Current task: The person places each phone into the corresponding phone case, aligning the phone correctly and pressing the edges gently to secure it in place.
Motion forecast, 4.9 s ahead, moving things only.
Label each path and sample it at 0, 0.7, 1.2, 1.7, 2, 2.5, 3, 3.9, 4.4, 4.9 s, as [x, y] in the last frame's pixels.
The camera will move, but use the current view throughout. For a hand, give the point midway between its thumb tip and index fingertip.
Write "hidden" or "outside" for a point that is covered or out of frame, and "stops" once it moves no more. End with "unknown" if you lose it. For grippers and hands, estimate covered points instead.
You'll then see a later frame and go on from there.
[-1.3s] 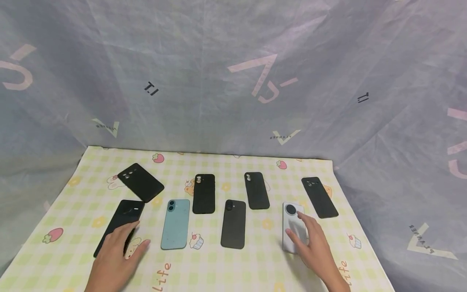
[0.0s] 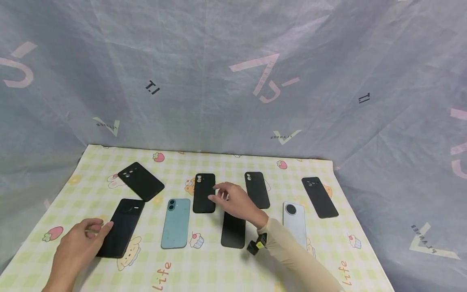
dark gray phone with round camera: [121, 227] [121, 227] [121, 227] [121, 227] [121, 227] [121, 227] [120, 226] [120, 226] [119, 227] [112, 231]
left hand: [103, 223] [112, 220] [116, 223] [119, 227] [119, 228] [117, 227] [117, 224] unknown
right hand: [211, 194] [172, 185] [161, 189] [152, 189] [150, 190] [151, 190] [152, 191] [149, 181] [152, 177] [155, 182]

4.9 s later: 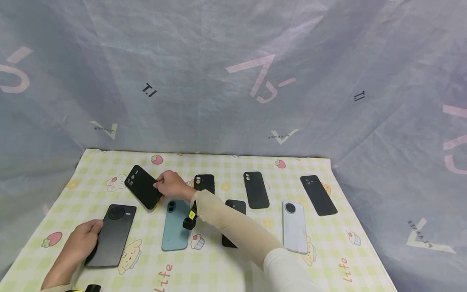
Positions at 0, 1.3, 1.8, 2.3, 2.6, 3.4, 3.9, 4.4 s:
dark gray phone with round camera: [112, 235] [107, 225] [106, 225] [105, 224] [107, 225] [108, 228] hidden hidden
large black phone case: [144, 187] [139, 202] [128, 208] [124, 212] stops
left hand: [100, 221] [88, 213] unknown
right hand: [154, 184] [151, 205] [140, 215] [134, 219] [135, 219] [137, 224] stops

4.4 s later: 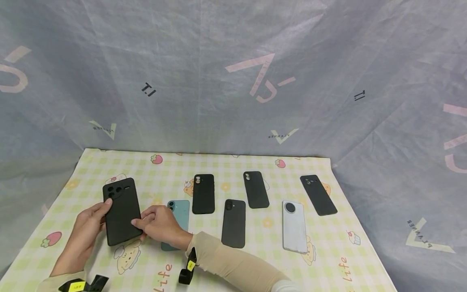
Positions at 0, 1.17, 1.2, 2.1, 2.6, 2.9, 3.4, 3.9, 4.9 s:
large black phone case: [123, 212] [121, 216] [121, 217] [118, 224] [118, 224] [117, 224] [117, 224] [116, 224] [118, 229]
left hand: [110, 199] [101, 198] [100, 197] [96, 196] [95, 198] [94, 197] [93, 199] [91, 197] [92, 202]
right hand: [134, 223] [128, 230] [128, 231] [126, 239] [126, 239] [126, 239] [128, 240] [128, 241] [137, 241]

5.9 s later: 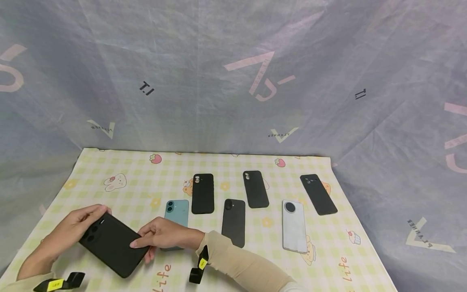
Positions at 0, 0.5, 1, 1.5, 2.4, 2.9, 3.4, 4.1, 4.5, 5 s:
large black phone case: [114, 244] [113, 238] [113, 230] [115, 228] [114, 229] [116, 228] [114, 221] stops
left hand: [108, 209] [102, 205] [94, 200] stops
right hand: [135, 249] [136, 241] [131, 229] [132, 226] [134, 229] [137, 225] [140, 213] stops

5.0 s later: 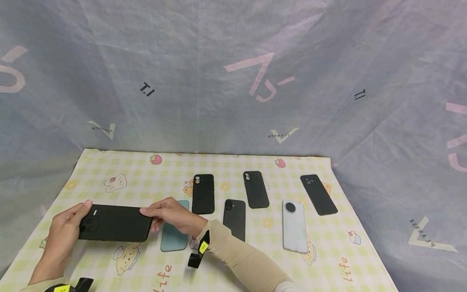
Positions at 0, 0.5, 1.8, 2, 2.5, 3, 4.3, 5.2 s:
large black phone case: [116, 223] [117, 216] [128, 202] [128, 202] [129, 203] [129, 204] [127, 205] [121, 205]
left hand: [96, 205] [93, 198] [132, 215] [132, 215] [133, 217] [133, 216] [118, 205] [111, 202]
right hand: [140, 216] [141, 214] [141, 213] [141, 214] [143, 216] [144, 218] [139, 223] [149, 219]

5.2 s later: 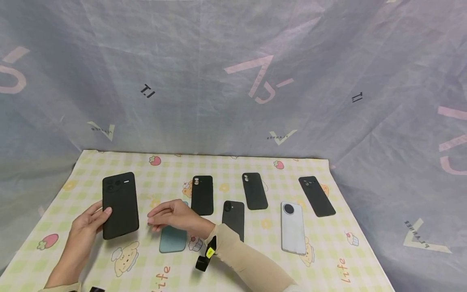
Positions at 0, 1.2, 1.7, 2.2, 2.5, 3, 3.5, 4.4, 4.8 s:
large black phone case: [120, 205] [108, 216] [110, 220] stops
left hand: [109, 202] [95, 206] [97, 211] [99, 212] [104, 215] [105, 218] [106, 219] [102, 221] [102, 223]
right hand: [149, 220] [207, 185] [210, 181] [209, 182] [209, 183] [204, 188] [202, 195] [204, 188] [204, 184]

